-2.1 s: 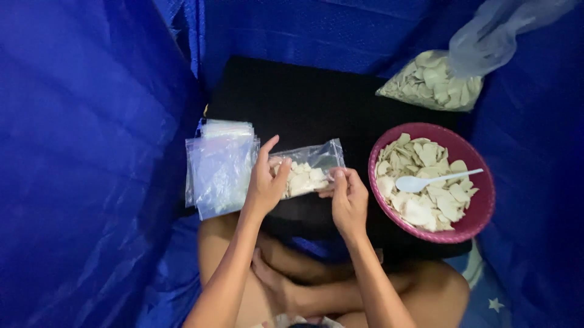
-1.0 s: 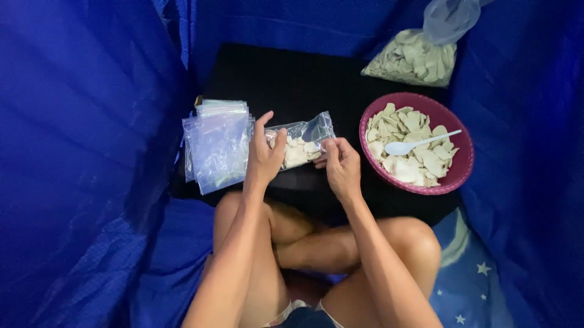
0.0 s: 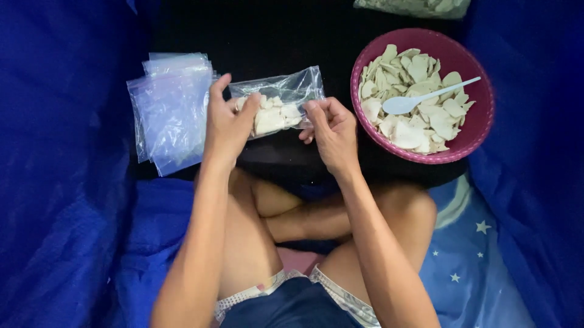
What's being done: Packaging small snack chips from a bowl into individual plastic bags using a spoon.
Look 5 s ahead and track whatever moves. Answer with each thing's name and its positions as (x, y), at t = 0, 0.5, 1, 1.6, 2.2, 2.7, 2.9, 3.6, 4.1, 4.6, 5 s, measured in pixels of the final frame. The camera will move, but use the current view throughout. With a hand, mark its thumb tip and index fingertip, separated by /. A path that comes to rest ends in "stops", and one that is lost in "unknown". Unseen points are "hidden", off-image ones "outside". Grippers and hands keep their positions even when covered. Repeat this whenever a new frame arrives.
small clear zip bag with chips: (276, 104) (272, 117) (256, 110) (245, 116) (261, 117) (306, 118) (305, 121) (302, 124) (308, 126) (308, 129) (305, 123)
white plastic spoon: (424, 97) (424, 97) (424, 97) (424, 97) (424, 97) (426, 112) (442, 103) (438, 106) (427, 94) (391, 78) (333, 90)
left hand: (258, 96)/(228, 77) (263, 146)/(249, 128) (275, 142)/(263, 124) (266, 134)/(254, 110) (265, 122)/(271, 116) (306, 111)/(316, 110) (311, 117)/(314, 113) (297, 107)/(309, 103) (311, 119)/(314, 120) (314, 128)/(310, 123) (290, 98)/(309, 117)
right hand: (311, 103)/(306, 110) (276, 80)/(278, 67) (273, 90)/(265, 86) (273, 118)/(274, 95) (319, 128)/(318, 103) (436, 118)/(436, 111) (453, 110)/(453, 112) (434, 115)/(426, 107) (434, 109)/(427, 98) (397, 92)/(391, 80) (349, 96)/(348, 94)

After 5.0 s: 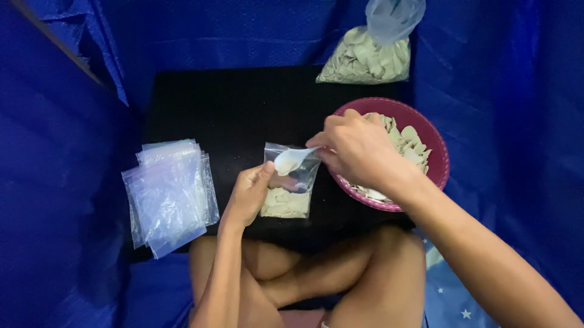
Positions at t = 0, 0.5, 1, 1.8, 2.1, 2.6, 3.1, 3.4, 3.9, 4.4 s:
small clear zip bag with chips: (288, 181) (289, 178) (290, 179) (289, 178) (285, 178) (283, 178) (282, 180) (283, 177) (273, 165) (262, 146)
white plastic spoon: (308, 151) (380, 120) (420, 153) (374, 129) (326, 123) (343, 126) (385, 164) (391, 154) stops
left hand: (272, 162)/(291, 175) (261, 156)/(290, 155) (262, 156)/(290, 157) (266, 157)/(289, 156) (264, 156)/(288, 155) (264, 157)/(288, 154) (259, 161)/(281, 157) (260, 156)/(283, 152) (239, 149)/(269, 137) (252, 161)/(253, 150)
right hand: (324, 154)/(322, 152) (394, 125)/(393, 123) (431, 151)/(439, 153) (383, 137)/(380, 127) (333, 129)/(330, 123) (351, 129)/(351, 126) (392, 160)/(399, 145) (377, 207)/(379, 200) (290, 198)/(294, 160) (268, 161)/(267, 156)

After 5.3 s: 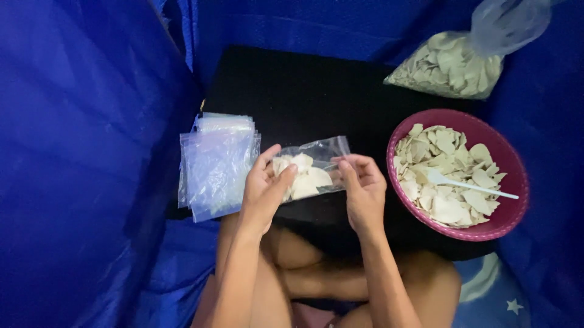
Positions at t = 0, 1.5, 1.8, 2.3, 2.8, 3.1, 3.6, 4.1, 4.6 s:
small clear zip bag with chips: (310, 169) (295, 176) (293, 180) (301, 177) (307, 174) (307, 180) (310, 170) (308, 174) (322, 177)
left hand: (294, 169)/(280, 148) (293, 173)/(283, 154) (297, 181)/(282, 158) (293, 177)/(280, 156) (281, 181)/(271, 171) (290, 195)/(269, 173) (290, 181)/(284, 166) (280, 174)/(280, 163) (300, 175)/(293, 157)
right hand: (342, 162)/(343, 159) (331, 178)/(318, 172) (320, 181)/(313, 170) (332, 164)/(324, 151) (338, 167)/(333, 171) (339, 172)/(333, 175) (348, 170)/(339, 172) (347, 175)/(339, 182) (359, 187)/(352, 186)

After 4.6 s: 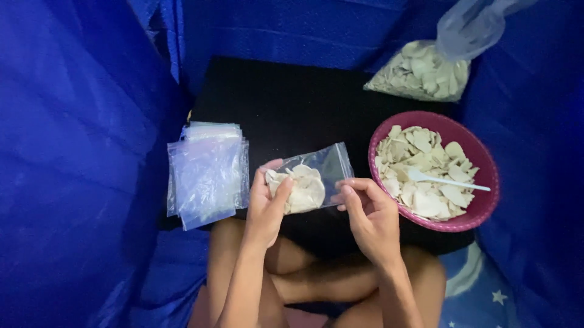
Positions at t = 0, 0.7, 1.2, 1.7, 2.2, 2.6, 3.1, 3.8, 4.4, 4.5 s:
small clear zip bag with chips: (310, 179) (346, 174) (350, 177) (354, 178) stops
white plastic spoon: (443, 180) (454, 188) (439, 184) (525, 181) (485, 214) (495, 190) (505, 178) (522, 159) (502, 189) (497, 169)
left hand: (289, 179)/(282, 162) (323, 168)/(316, 148) (327, 170)/(319, 149) (330, 172)/(326, 151) stops
right hand: (345, 188)/(339, 187) (466, 193)/(466, 192) (453, 187)/(443, 191) (552, 190)/(550, 194) (507, 214)/(508, 225) (535, 197)/(535, 214) (468, 211)/(469, 221) (555, 169)/(555, 173) (541, 191)/(518, 200) (530, 174)/(517, 186)

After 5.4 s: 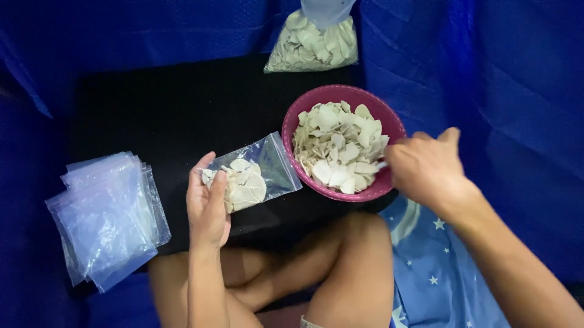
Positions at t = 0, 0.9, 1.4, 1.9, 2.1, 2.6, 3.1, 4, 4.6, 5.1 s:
white plastic spoon: (379, 166) (374, 129) (397, 124) (365, 138) (387, 125) (386, 130) (385, 134) (367, 144) (326, 143) (400, 124)
right hand: (403, 163)/(402, 174) (393, 128)/(392, 134) (420, 119)/(413, 126) (374, 136)/(373, 140) (408, 127)/(402, 123) (375, 156)/(377, 166) (411, 136)/(413, 148) (389, 140)/(390, 157) (342, 143)/(346, 149) (420, 117)/(427, 120)

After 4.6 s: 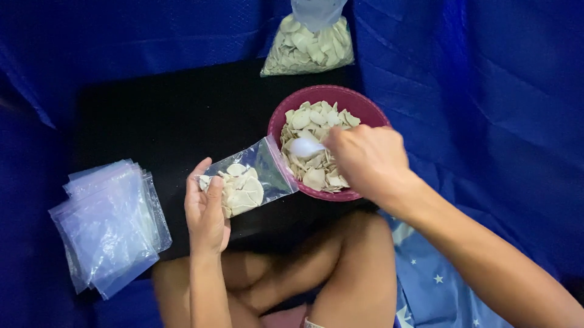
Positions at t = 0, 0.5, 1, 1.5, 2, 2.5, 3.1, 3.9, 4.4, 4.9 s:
white plastic spoon: (323, 146) (396, 126) (351, 129) (371, 151) (357, 169) (353, 168) (354, 168) (323, 149) (274, 150) (359, 155)
left hand: (216, 178)/(207, 161) (221, 181)/(214, 159) (219, 182)/(213, 160) (220, 181)/(214, 160) (220, 179)/(212, 160) (229, 181)/(213, 161) (240, 184)/(213, 162) (238, 186)/(211, 162) (235, 184)/(213, 162) (232, 187)/(217, 161)
right hand: (339, 146)/(343, 151) (416, 119)/(423, 122) (364, 128)/(365, 126) (389, 150)/(387, 145) (370, 166)/(376, 168) (368, 165)/(365, 165) (368, 167)/(367, 167) (337, 147)/(337, 143) (283, 147)/(291, 146) (373, 151)/(377, 148)

